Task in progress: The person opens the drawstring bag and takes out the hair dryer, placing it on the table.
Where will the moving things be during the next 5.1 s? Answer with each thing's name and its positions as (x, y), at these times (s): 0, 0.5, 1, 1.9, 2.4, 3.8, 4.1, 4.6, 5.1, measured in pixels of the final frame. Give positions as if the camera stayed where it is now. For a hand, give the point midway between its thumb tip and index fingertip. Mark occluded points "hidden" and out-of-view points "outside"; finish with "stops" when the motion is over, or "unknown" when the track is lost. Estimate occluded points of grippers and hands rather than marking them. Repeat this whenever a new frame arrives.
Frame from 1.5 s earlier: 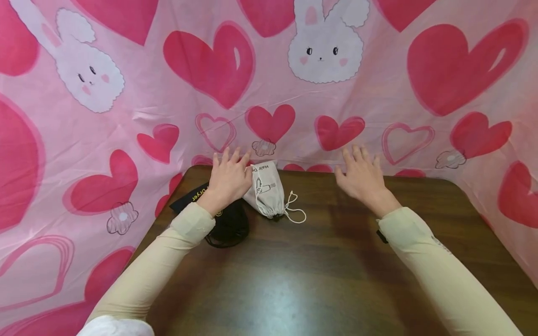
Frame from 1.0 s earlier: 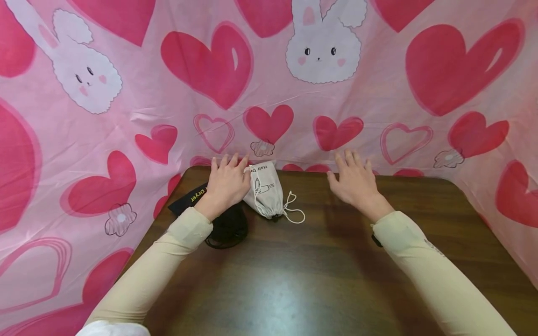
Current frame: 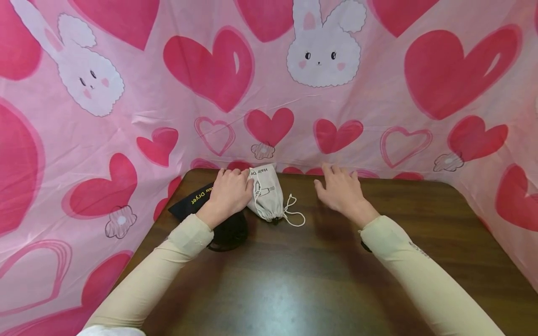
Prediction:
left hand: (250, 176) (248, 191) (251, 199) (256, 206) (257, 209) (262, 214) stops
right hand: (320, 173) (314, 178) (308, 184) (298, 191) (292, 197) (285, 209) stops

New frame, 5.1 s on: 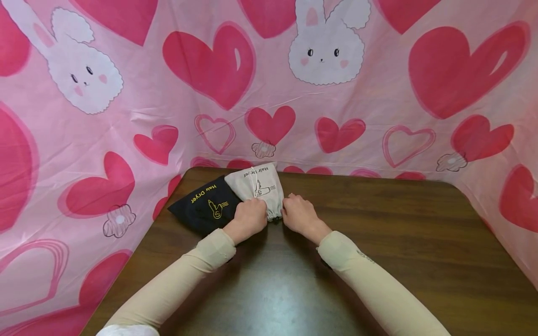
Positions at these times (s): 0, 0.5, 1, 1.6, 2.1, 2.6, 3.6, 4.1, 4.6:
white drawstring hair dryer bag: (260, 189) (260, 188) (260, 189) (260, 188) (261, 189) (263, 190) (267, 192) (269, 194) (271, 195)
left hand: (262, 217) (263, 218) (263, 219) (264, 220) (266, 220) (270, 222) (276, 224) stops
right hand: (285, 213) (285, 213) (284, 213) (285, 213) (288, 214) (291, 215) (298, 217) (301, 218) (303, 220)

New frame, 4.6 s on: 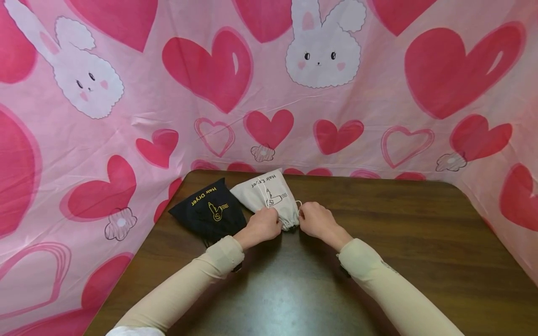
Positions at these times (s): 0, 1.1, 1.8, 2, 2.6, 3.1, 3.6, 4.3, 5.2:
left hand: (278, 229) (280, 233) (284, 237) (285, 237) stops

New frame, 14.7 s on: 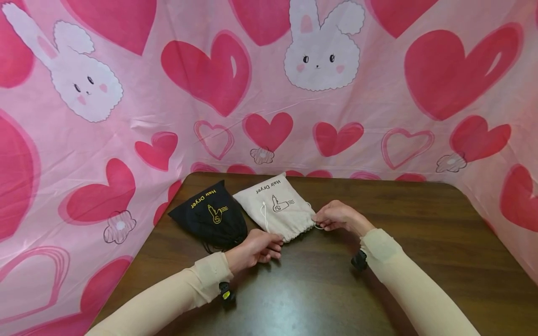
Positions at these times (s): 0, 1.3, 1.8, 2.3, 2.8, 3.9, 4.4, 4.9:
right hand: (314, 222) (318, 218) stops

